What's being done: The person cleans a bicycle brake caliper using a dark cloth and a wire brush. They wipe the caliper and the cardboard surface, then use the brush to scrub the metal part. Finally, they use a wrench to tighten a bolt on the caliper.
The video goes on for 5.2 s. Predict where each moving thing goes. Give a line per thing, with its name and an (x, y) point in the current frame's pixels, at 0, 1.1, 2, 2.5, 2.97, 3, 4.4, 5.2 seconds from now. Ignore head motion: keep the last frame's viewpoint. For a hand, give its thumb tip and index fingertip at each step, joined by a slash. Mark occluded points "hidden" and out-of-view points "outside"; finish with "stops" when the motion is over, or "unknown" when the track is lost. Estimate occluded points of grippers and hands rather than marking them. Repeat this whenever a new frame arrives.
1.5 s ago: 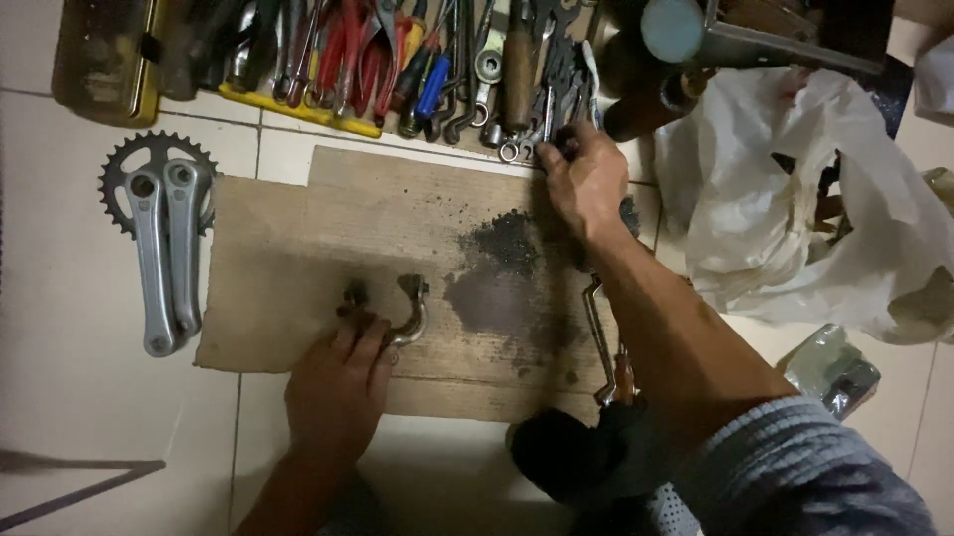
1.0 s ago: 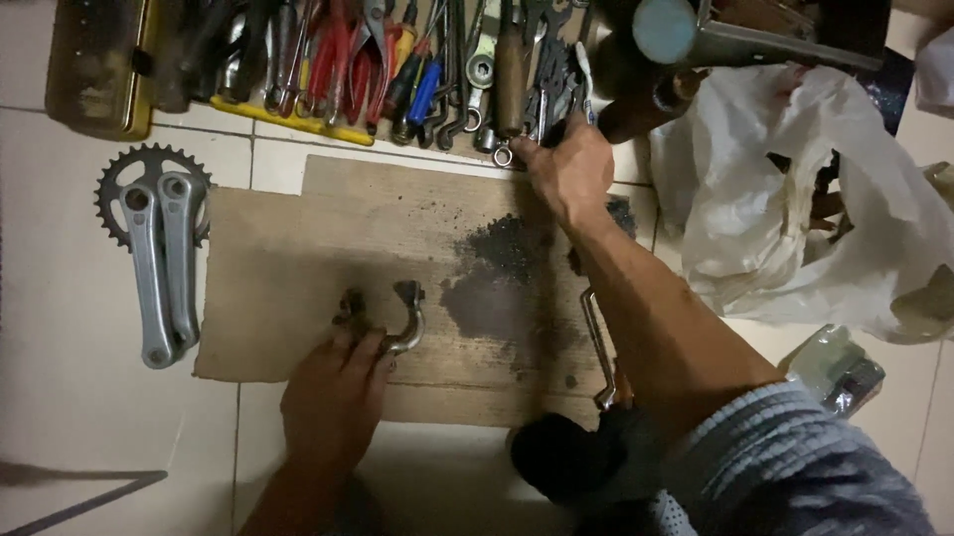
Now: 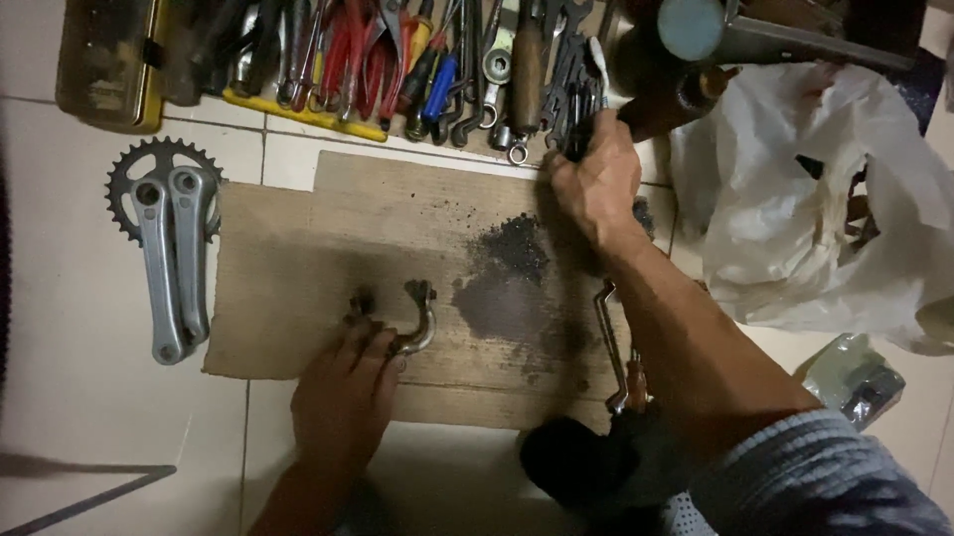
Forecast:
left hand: (396, 361)/(389, 333) (394, 363)/(389, 335) (398, 361)/(389, 332) (393, 362)/(391, 333) (391, 363)/(390, 331) (392, 363)/(389, 332) (550, 473)/(563, 428) unknown
right hand: (563, 159)/(589, 136) (552, 139)/(569, 155) (557, 146)/(565, 150) (559, 125)/(596, 111) (557, 132)/(568, 110) (562, 132)/(569, 116) (613, 435)/(616, 440) unknown

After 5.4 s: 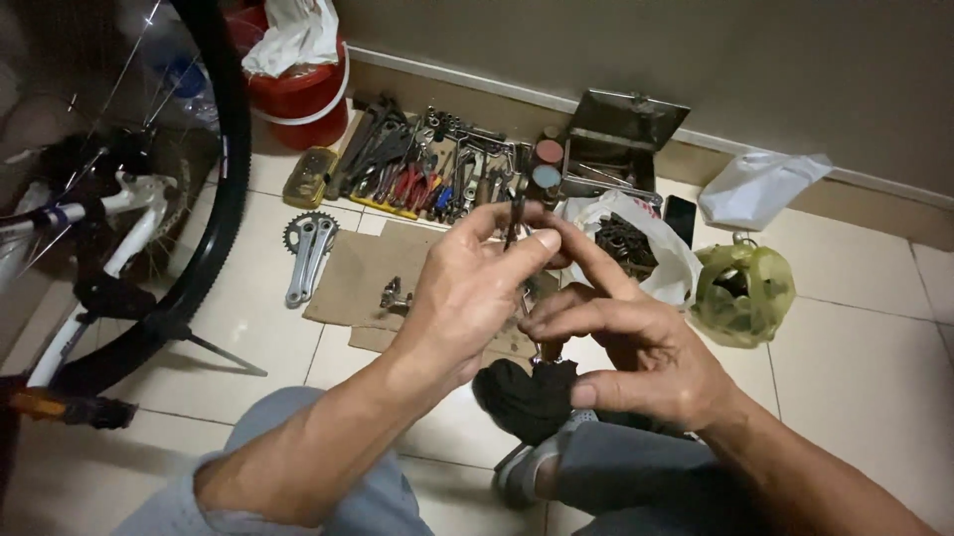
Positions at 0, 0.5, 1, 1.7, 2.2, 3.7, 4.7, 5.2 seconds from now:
dark flat open-end wrench: (516, 222) (503, 228) (494, 229) (499, 245) (513, 273) (533, 264) (533, 271) (539, 268)
left hand: (550, 232)/(549, 219) (535, 245)/(543, 238) (523, 244)/(538, 234) (528, 253)/(538, 218) (511, 271)/(520, 256) (532, 274)/(517, 270) (533, 274)/(519, 273) (541, 277)/(521, 278)
right hand: (573, 389)/(538, 334) (586, 370)/(552, 330) (601, 338)/(566, 306) (541, 359)/(526, 322) (507, 370)/(499, 332) (515, 355)/(506, 316) (511, 349)/(510, 320) (516, 353)/(508, 328)

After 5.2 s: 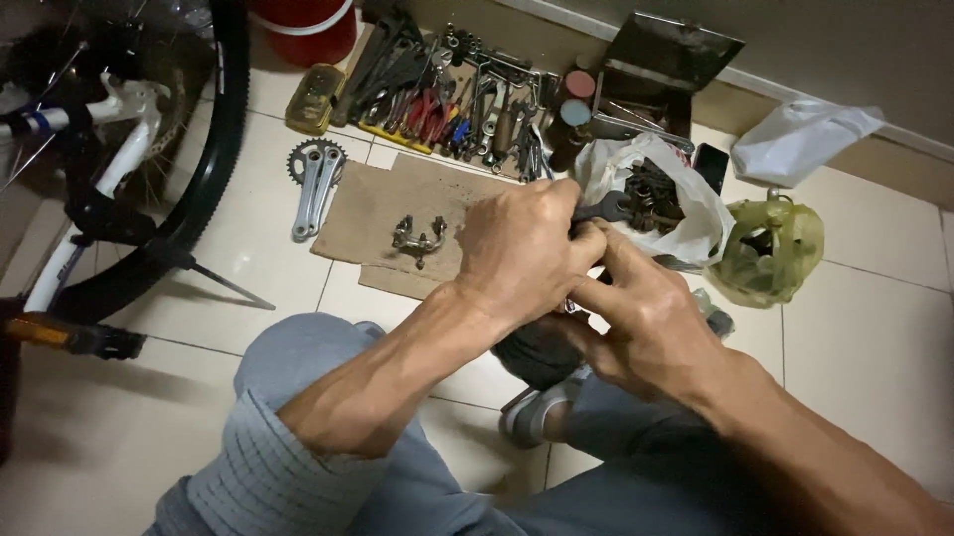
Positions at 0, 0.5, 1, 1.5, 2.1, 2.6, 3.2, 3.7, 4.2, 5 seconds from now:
dark flat open-end wrench: (586, 213) (583, 208) (558, 182) (541, 188) (553, 183) (554, 182) (517, 199) (483, 215) (486, 225) (490, 207)
black cloth: (537, 351) (537, 351) (537, 351) (537, 351) (537, 351) (537, 351) (537, 351) (537, 351) (537, 351) (582, 332)
left hand: (585, 223)/(561, 223) (587, 219)/(564, 224) (576, 203)/(582, 220) (562, 217)/(560, 235) (570, 209)/(563, 234) (575, 208)/(569, 234) (532, 173)/(555, 186) (494, 141)/(506, 152) (499, 158)/(499, 129) (510, 149)/(526, 150)
right hand: (553, 305)/(548, 277) (561, 315)/(557, 271) (549, 325)/(543, 276) (543, 304)/(538, 261) (546, 300)/(546, 267) (543, 295)/(549, 256) (571, 284)/(584, 232) (664, 259)/(660, 240) (571, 324)/(587, 338) (587, 361)/(592, 347)

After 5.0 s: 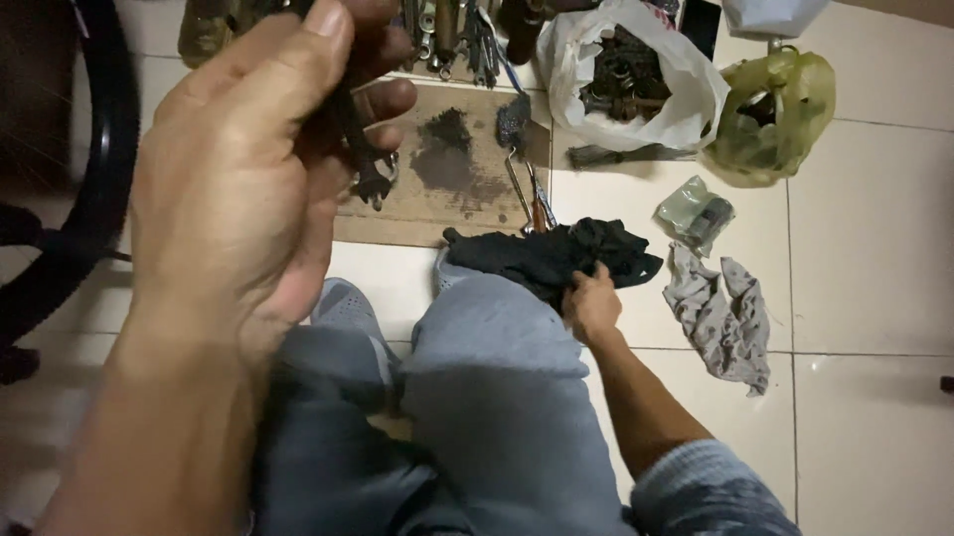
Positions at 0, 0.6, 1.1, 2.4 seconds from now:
dark flat open-end wrench: (346, 122) (345, 136) (332, 113) (319, 141)
black cloth: (555, 258) (700, 256) (670, 279) (537, 174)
left hand: (339, 17)/(381, 18) (348, 35)/(381, 21) (355, 28)/(393, 27) (333, 110)/(350, 120)
right hand: (576, 281)/(580, 265) (753, 226)/(763, 222) (665, 264)/(676, 254) (606, 243)/(609, 241)

